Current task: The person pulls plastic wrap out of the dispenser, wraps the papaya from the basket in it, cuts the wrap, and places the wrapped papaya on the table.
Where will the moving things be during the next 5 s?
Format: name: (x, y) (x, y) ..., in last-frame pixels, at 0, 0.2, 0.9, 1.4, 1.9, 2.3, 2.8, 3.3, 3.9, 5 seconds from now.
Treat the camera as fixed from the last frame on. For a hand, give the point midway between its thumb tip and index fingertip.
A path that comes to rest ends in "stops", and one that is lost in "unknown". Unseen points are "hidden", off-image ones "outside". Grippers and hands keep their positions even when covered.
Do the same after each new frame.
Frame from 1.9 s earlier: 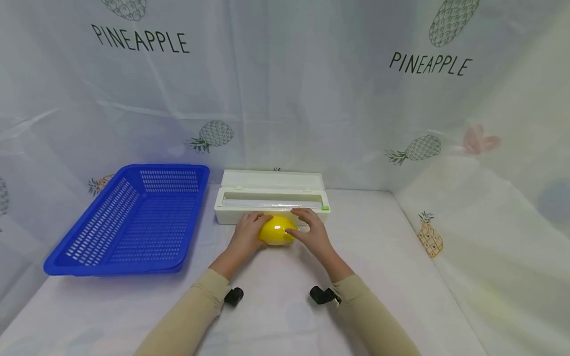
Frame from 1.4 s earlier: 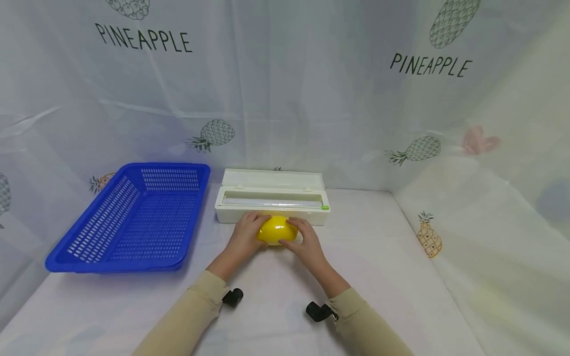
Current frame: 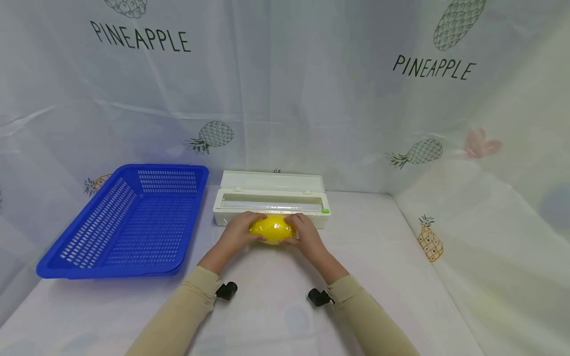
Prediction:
clear plastic wrap sheet: (273, 223) (274, 223) (278, 224) (279, 225) (284, 225) (286, 226) (286, 225) (291, 224) stops
left hand: (266, 230) (266, 230) (266, 232) (266, 233) (267, 231) (267, 227) (273, 218) (306, 211) (320, 212) (328, 213)
right hand: (283, 234) (283, 234) (283, 234) (283, 234) (297, 224) (322, 213) (321, 209) (321, 210) stops

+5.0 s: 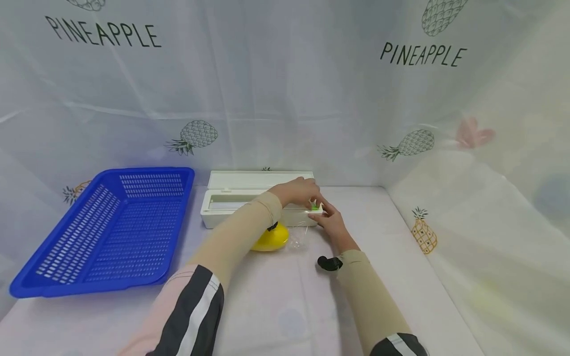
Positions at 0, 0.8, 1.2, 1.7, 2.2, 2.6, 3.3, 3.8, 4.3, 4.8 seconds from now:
green sliding cutter: (314, 208) (302, 208) (294, 208) (273, 208) (264, 208) (256, 209) (234, 209) (229, 209) (211, 210) (204, 210)
left hand: (319, 211) (303, 212) (296, 211) (274, 212) (264, 213) (255, 213) (233, 214) (227, 214) (210, 213) (208, 209)

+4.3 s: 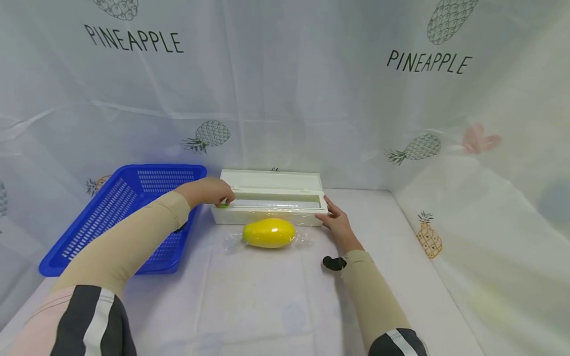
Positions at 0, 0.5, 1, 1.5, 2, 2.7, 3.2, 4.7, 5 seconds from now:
yellow papaya: (270, 233) (270, 233) (270, 233) (270, 233) (270, 233) (268, 238) (267, 241) (266, 247) (269, 249)
clear plastic wrap sheet: (271, 228) (271, 228) (271, 228) (269, 228) (269, 228) (268, 233) (265, 236) (265, 243) (267, 246)
left hand: (220, 208) (219, 205) (253, 211) (261, 214) (260, 213) (262, 214) (260, 217) (256, 230) (258, 231)
right hand: (322, 206) (322, 206) (323, 206) (323, 206) (322, 206) (330, 196) (275, 231) (277, 239) (279, 241)

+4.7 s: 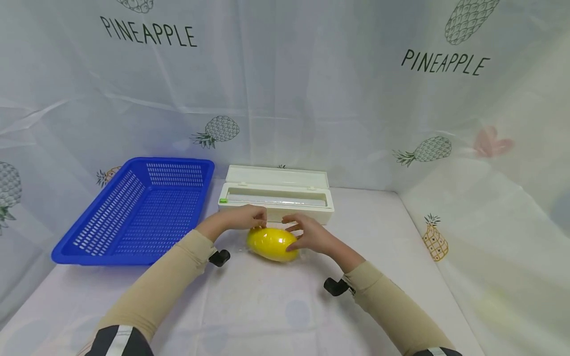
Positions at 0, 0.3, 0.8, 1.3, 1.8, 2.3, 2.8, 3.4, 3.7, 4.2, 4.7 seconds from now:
clear plastic wrap sheet: (273, 240) (275, 244) (275, 244) (278, 244) (280, 245) (280, 244) (277, 238) (277, 239) (279, 240) (280, 242) (285, 250)
left hand: (264, 226) (265, 228) (262, 229) (271, 237) (272, 246) (272, 244) (271, 239) (272, 236) (273, 239) stops

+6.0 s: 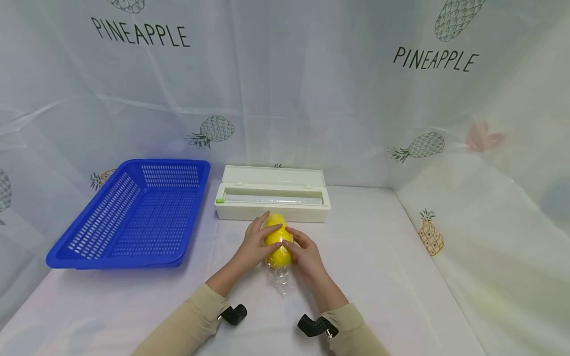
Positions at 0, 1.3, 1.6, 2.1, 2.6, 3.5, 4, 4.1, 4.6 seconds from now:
right hand: (285, 238) (294, 270) (292, 275) (292, 280) (299, 281) (285, 273) (279, 285) (278, 291) (294, 287)

